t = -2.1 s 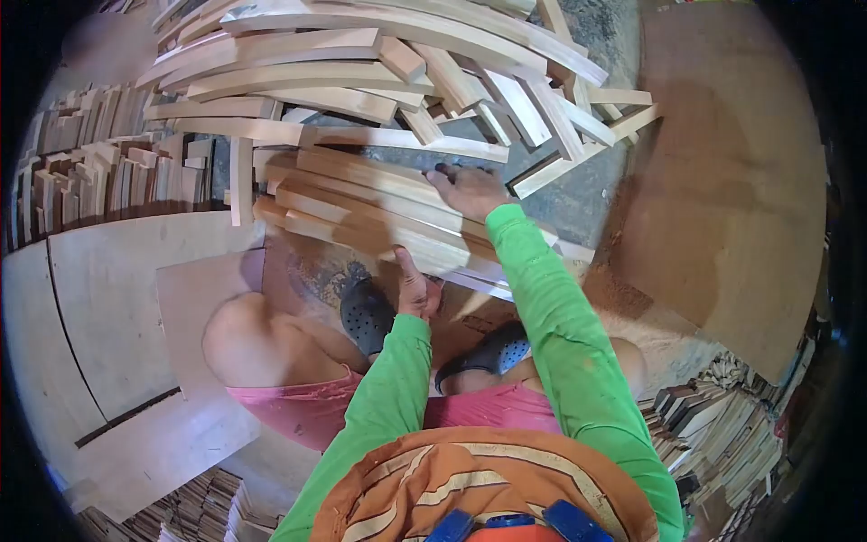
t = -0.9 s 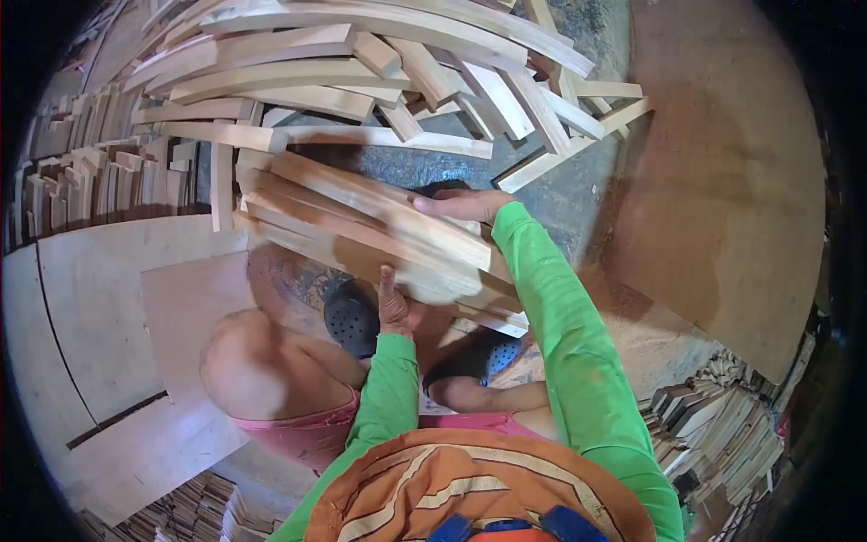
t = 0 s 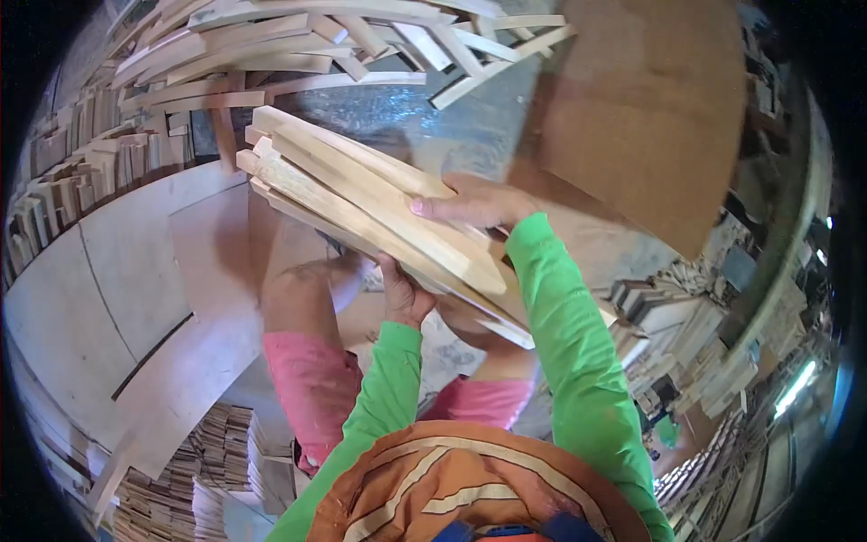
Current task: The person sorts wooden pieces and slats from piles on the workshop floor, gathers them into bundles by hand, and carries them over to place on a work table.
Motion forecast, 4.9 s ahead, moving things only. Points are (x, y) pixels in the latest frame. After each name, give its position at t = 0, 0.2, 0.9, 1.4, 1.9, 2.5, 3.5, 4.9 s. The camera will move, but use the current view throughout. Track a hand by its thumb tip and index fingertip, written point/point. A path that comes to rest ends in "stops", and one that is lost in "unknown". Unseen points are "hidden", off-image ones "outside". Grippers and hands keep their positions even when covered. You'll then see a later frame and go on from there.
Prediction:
bundle of wooden slats: (386, 224) (464, 506) hidden (794, 389) (798, 356) (801, 347) hidden hidden
left hand: (382, 253)/(411, 233) (411, 346)/(435, 310) unknown
right hand: (417, 211)/(437, 199) (514, 349)/(508, 297) (787, 463)/(786, 443) (769, 379)/(770, 359) (765, 343)/(750, 335) (769, 324)/(762, 322) (632, 311)/(640, 248) outside

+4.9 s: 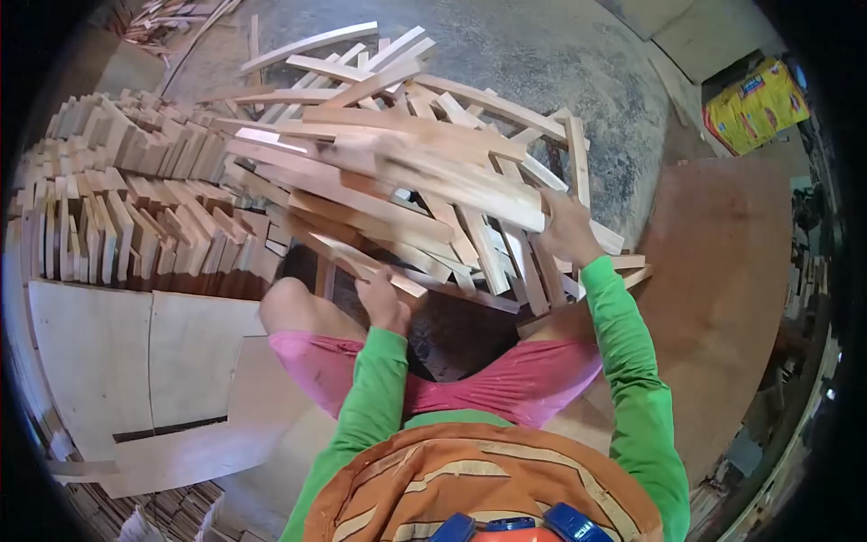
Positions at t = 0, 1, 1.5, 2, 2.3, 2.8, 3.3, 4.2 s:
bundle of wooden slats: (379, 190) (356, 186) (342, 201) (341, 207) (337, 210) (359, 232) (410, 205) (415, 211)
left hand: (382, 271)/(375, 269) (385, 213)/(380, 216) (344, 235)/(366, 222) (319, 251)/(341, 231) (322, 258)/(348, 239) (331, 259)/(357, 244) (401, 229)/(395, 221) (417, 251)/(402, 241)
right hand: (522, 233)/(532, 194) (408, 130)/(431, 116) (389, 197)/(424, 186) (374, 230)/(406, 197) (365, 236)/(395, 199) (387, 236)/(412, 224) (443, 209)/(460, 205) (451, 206)/(474, 211)

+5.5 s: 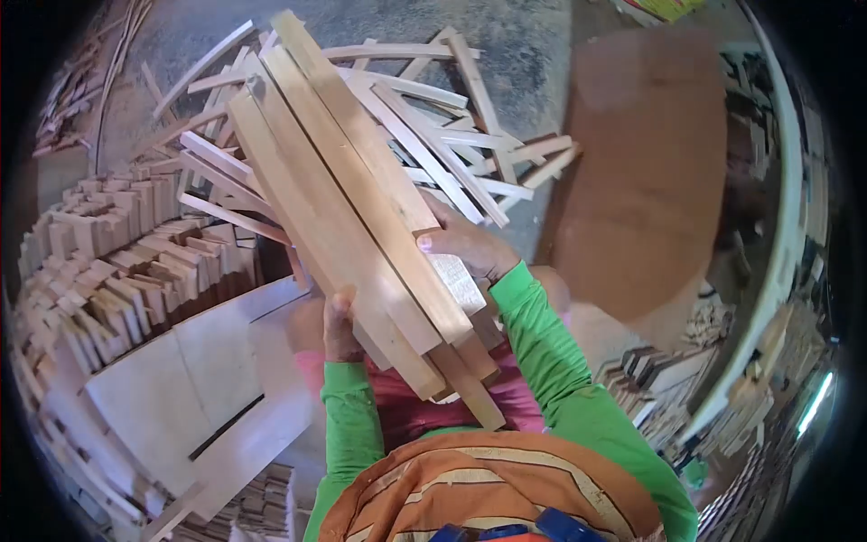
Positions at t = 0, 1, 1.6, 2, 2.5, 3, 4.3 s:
bundle of wooden slats: (359, 224) (750, 484) (784, 376) (789, 377) (790, 365) (795, 356) hidden
left hand: (336, 296)/(356, 274) (752, 480)/(743, 460) (792, 363)/(793, 345) (792, 371)/(797, 342) (795, 349)/(791, 339) (716, 412)/(715, 388) (265, 175)/(249, 177)
right hand: (422, 243)/(398, 191) (718, 513)/(732, 474) (779, 384)/(769, 380) (779, 391)/(770, 385) (783, 367)/(778, 363) (728, 434)/(731, 423) (450, 192)/(472, 160)

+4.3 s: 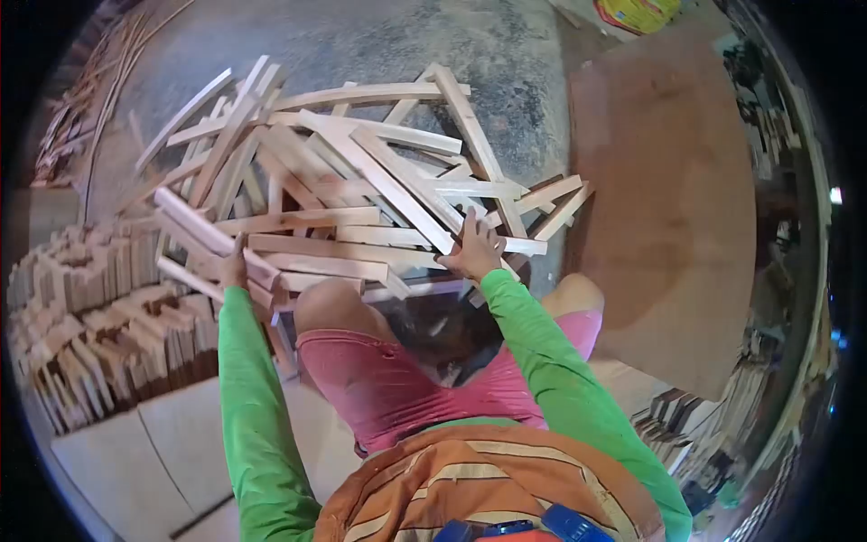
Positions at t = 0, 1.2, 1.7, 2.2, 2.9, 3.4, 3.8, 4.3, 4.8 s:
bundle of wooden slats: (217, 251) (228, 290) (230, 291) (241, 284) (237, 273) (245, 273) (253, 273) (249, 280) (235, 284)
left hand: (237, 241)/(221, 243) (236, 285)/(236, 292) (237, 295)/(239, 300) (233, 284)/(241, 286) (232, 261)/(239, 265) (236, 272)/(244, 273) (239, 268)/(241, 268) (235, 276)/(242, 271) (181, 300)/(188, 287)
right hand: (450, 255)/(473, 213) (373, 262)/(367, 234) (323, 291)/(314, 269) (409, 318)/(409, 302) (482, 344)/(479, 333) (486, 303)/(477, 279) (383, 268)/(378, 256) (287, 272)/(289, 277) (292, 279)/(302, 279)

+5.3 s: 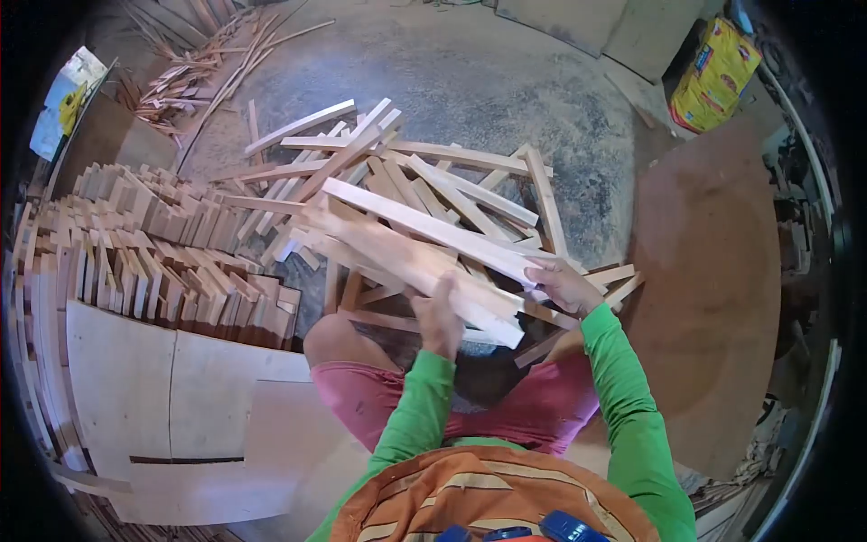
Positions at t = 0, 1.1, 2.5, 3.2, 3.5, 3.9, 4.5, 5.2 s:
bundle of wooden slats: (413, 257) (405, 271) (409, 286) (233, 173) hidden hidden hidden hidden
left hand: (446, 280)/(416, 270) (400, 284)/(415, 284) (395, 299)/(408, 281) (306, 275)/(337, 265) unknown
right hand: (528, 275)/(517, 264) (460, 251)/(472, 262) (424, 279)/(432, 246) (576, 394)/(646, 133) unknown

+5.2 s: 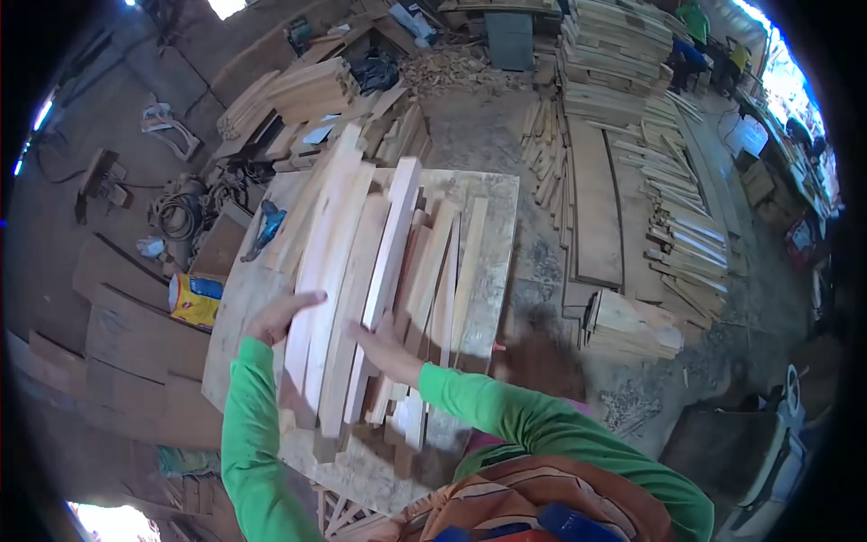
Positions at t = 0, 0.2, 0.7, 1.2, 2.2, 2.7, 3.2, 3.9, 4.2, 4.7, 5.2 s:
bundle of wooden slats: (345, 291) (353, 300) (334, 309) (327, 317) stops
long flat wooden plank: (279, 333) (279, 333) (279, 333) (279, 333) (279, 303) (291, 314) hidden hidden hidden hidden hidden
left hand: (320, 295)/(321, 294) (315, 314)/(310, 303) (304, 338)/(305, 334) (288, 463)/(284, 467) (279, 363)/(273, 357) (282, 392)/(263, 385) (420, 524)/(405, 516) unknown
right hand: (350, 316)/(370, 315) (344, 319)/(367, 310) (374, 304)/(373, 275) (425, 336)/(422, 306) (499, 338)/(506, 314) (548, 354)/(554, 330) (593, 452)/(593, 438) unknown

